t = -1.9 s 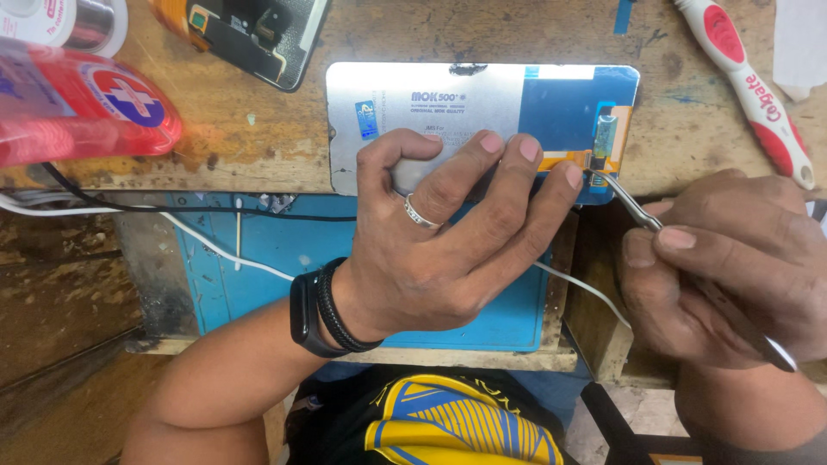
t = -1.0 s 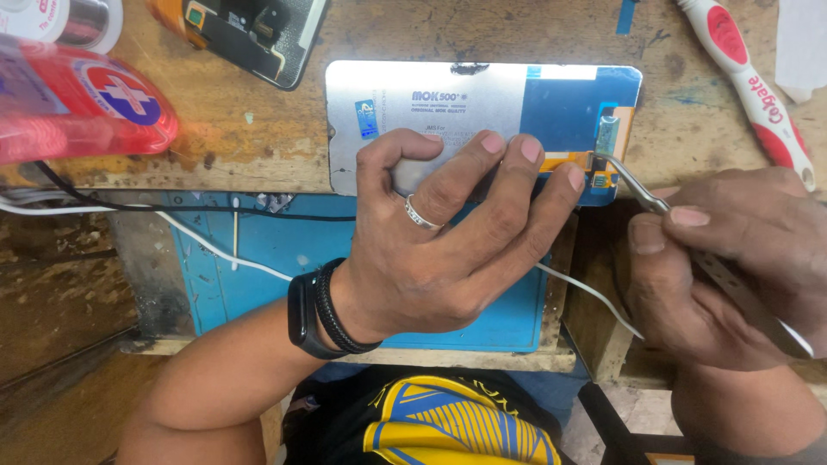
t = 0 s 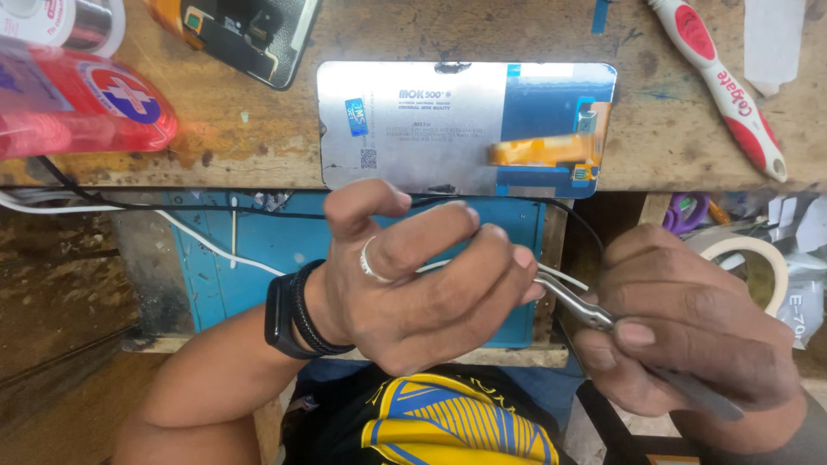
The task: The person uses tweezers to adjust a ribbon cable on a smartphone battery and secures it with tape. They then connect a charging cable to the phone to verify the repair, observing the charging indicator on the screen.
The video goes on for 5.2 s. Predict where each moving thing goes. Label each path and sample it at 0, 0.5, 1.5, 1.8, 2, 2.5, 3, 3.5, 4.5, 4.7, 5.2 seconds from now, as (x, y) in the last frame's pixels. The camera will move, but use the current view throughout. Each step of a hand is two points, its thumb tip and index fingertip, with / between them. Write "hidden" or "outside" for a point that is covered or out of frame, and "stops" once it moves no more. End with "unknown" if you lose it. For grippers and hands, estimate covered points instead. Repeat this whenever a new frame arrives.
curved metal tweezers: (633, 346) (787, 261) (699, 358) (779, 273) (770, 272) (739, 265) (704, 269) (667, 268) (665, 265) (666, 266) (672, 267)
left hand: (508, 271)/(526, 266) (520, 261)/(454, 245) (489, 253)/(452, 235) (501, 259)/(459, 238) (488, 239)/(469, 219) (521, 215)/(504, 188) (502, 214)/(547, 167) (497, 198)/(552, 164) (490, 201)/(542, 163) stops
right hand: (586, 334)/(632, 325) (799, 297)/(779, 279) (660, 342)/(678, 332) (765, 279)/(767, 237) (749, 270)/(771, 229) (722, 258)/(756, 230) (673, 253)/(713, 235) (635, 246)/(671, 236) (630, 241)/(667, 234) (632, 240)/(669, 233) (632, 238)/(668, 226)

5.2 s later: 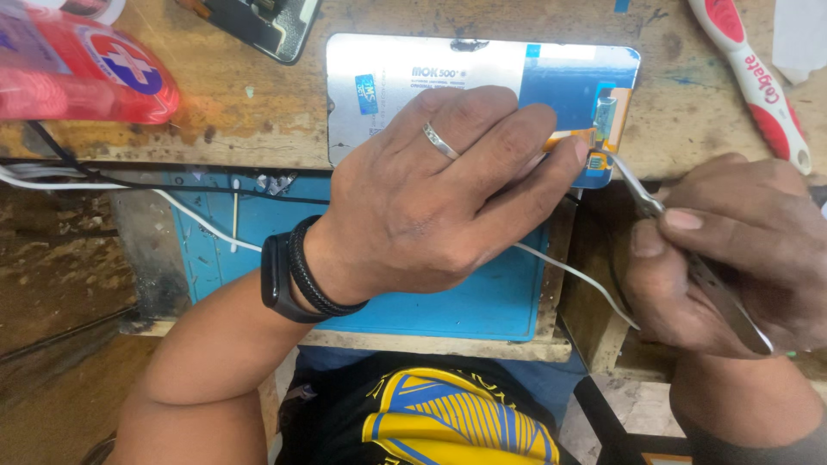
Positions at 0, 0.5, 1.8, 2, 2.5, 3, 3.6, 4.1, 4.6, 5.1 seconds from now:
curved metal tweezers: (687, 252) (677, 242) (631, 245) (629, 243) (627, 243) (629, 237) (654, 241) (641, 241) stops
left hand: (514, 175)/(567, 138) (507, 191)/(561, 138) (499, 185)/(540, 147) (501, 185)/(541, 146) (501, 189)/(538, 146) (499, 185)/(536, 147) (500, 184)/(537, 145) (503, 185)/(541, 140) (505, 185)/(542, 140) (510, 179)/(542, 138)
right hand: (647, 225)/(685, 211) (642, 221)/(677, 209) (602, 230)/(625, 227) (600, 227)/(621, 225) (598, 227)/(620, 221) (601, 224)/(623, 218) (618, 229)/(649, 221) (610, 223)/(639, 217) stops

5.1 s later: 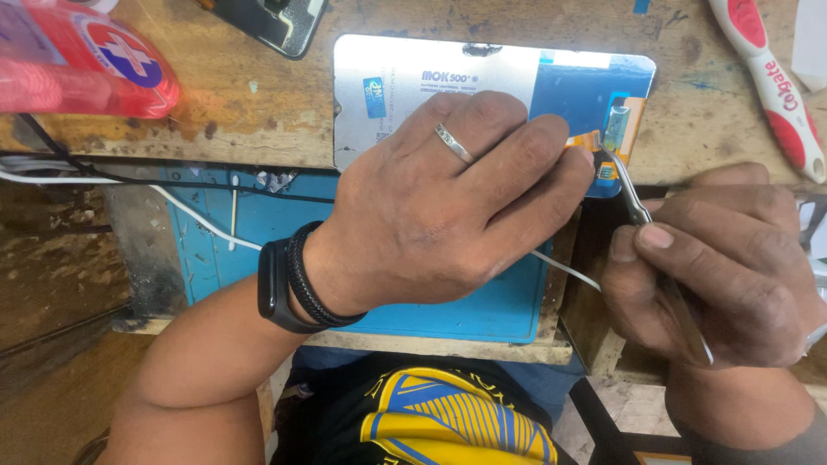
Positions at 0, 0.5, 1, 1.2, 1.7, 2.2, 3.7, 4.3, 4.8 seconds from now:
left hand: (525, 188)/(562, 147) (520, 194)/(565, 144) (522, 194)/(561, 149) (525, 193)/(566, 147) (521, 192)/(560, 146) (523, 189)/(557, 148) (516, 196)/(556, 146) (516, 192)/(555, 146) (513, 199)/(558, 146)
right hand: (625, 233)/(660, 235) (623, 230)/(658, 232) (622, 227)/(652, 229) (620, 226)/(655, 227) (620, 226)/(656, 226) (622, 228)/(654, 229) (625, 232)/(658, 233) (639, 233)/(656, 231) (635, 225)/(669, 220)

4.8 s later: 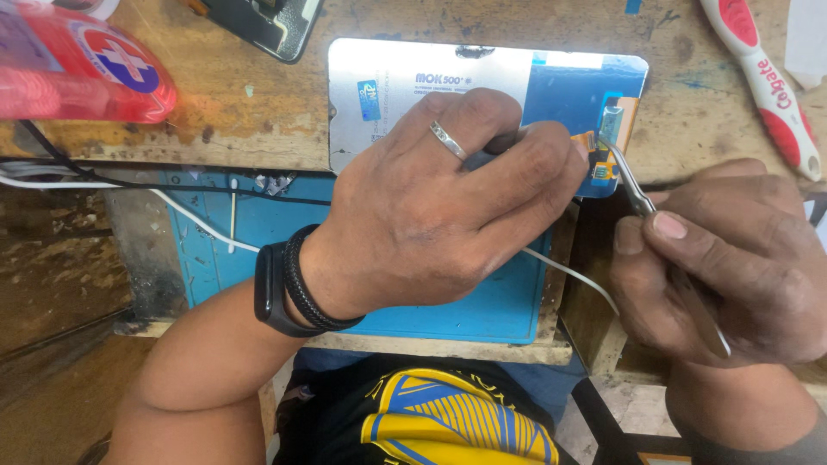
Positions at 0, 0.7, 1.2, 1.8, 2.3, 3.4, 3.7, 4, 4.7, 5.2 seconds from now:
curved metal tweezers: (668, 248) (660, 246) (659, 246) (663, 249) (663, 252) (665, 248) (670, 254) (717, 257) (769, 240) (806, 228)
silver and blue phone panel with orange ribbon cable: (485, 116) (482, 115) (480, 113) (486, 114) (483, 114) (486, 115) (483, 114) (484, 117) (496, 127) (485, 148)
left hand: (509, 200)/(554, 146) (517, 193)/(552, 146) (513, 191)/(554, 144) (518, 194)/(553, 147) (516, 192)/(556, 144) (509, 198)/(555, 144) (514, 195)/(556, 144) (513, 198)/(555, 149) (488, 184)/(560, 164) (488, 187)/(567, 173)
right hand: (635, 225)/(668, 220) (626, 226)/(658, 226) (627, 228)/(657, 226) (627, 229)/(662, 227) (626, 228)/(659, 228) (632, 228)/(666, 225) (632, 227)/(667, 223) (683, 242)/(725, 219) (748, 243)/(760, 202) (790, 242)/(767, 203)

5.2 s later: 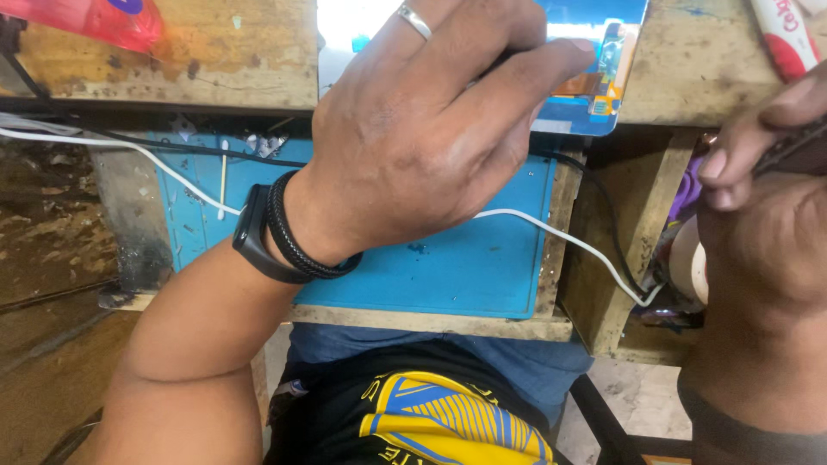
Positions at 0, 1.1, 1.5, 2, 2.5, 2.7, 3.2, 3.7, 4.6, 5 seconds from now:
curved metal tweezers: (795, 145) (772, 144) (750, 143) (722, 142) (712, 162) (709, 163) (709, 162) (722, 160) (707, 174) (700, 183)
silver and blue phone panel with orange ribbon cable: (476, 54) (453, 67) (447, 76) (450, 75) (458, 77) stops
left hand: (481, 104)/(554, 64) (490, 107)/(531, 59) (490, 116)/(529, 72) (473, 139)/(534, 92) (467, 144)/(528, 101) (463, 153)/(529, 103) (504, 119)/(529, 92) (512, 112)/(535, 104) (484, 152)/(536, 104) (486, 153)/(529, 100)
right hand: (780, 160)/(756, 127) (814, 134)/(736, 110) (798, 147)/(738, 113) (757, 192)/(731, 138) (736, 194)/(725, 146) (731, 193)/(727, 146) (719, 189)/(724, 144) (706, 188)/(719, 148) (684, 184)/(710, 152) (672, 189)/(701, 162)

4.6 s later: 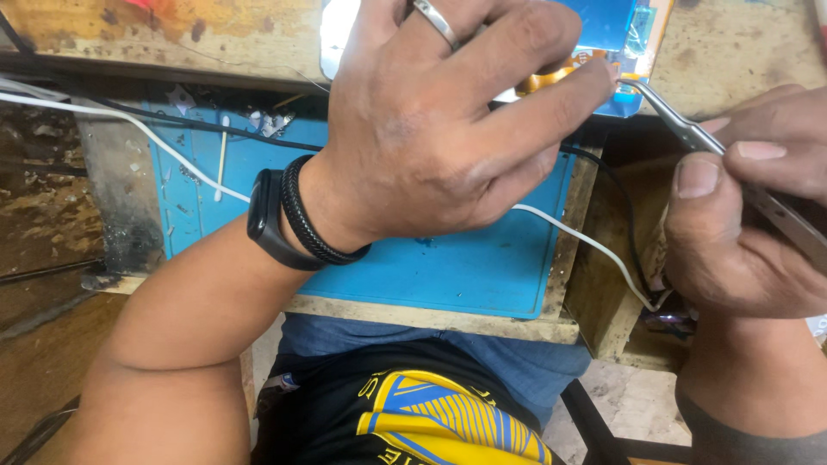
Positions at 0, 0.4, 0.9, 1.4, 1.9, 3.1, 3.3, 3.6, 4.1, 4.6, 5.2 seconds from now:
curved metal tweezers: (737, 171) (728, 179) (721, 180) (711, 188) (702, 179) (717, 178) (715, 178) (712, 186) (701, 182) (703, 180) (761, 143)
left hand: (508, 132)/(575, 79) (511, 133)/(566, 75) (514, 129)/(561, 75) (510, 128)/(556, 75) (510, 126)/(558, 72) (510, 128)/(555, 76) (507, 128)/(552, 76) (510, 128)/(555, 76) stops
right hand: (709, 180)/(744, 147) (696, 185)/(734, 157) (684, 183)/(720, 160) (670, 183)/(707, 164) (663, 180)/(696, 161) (689, 186)/(713, 165) (696, 187)/(718, 165) (692, 190)/(709, 167) (697, 191)/(709, 167) (708, 193)/(711, 166) (732, 198)/(728, 172)

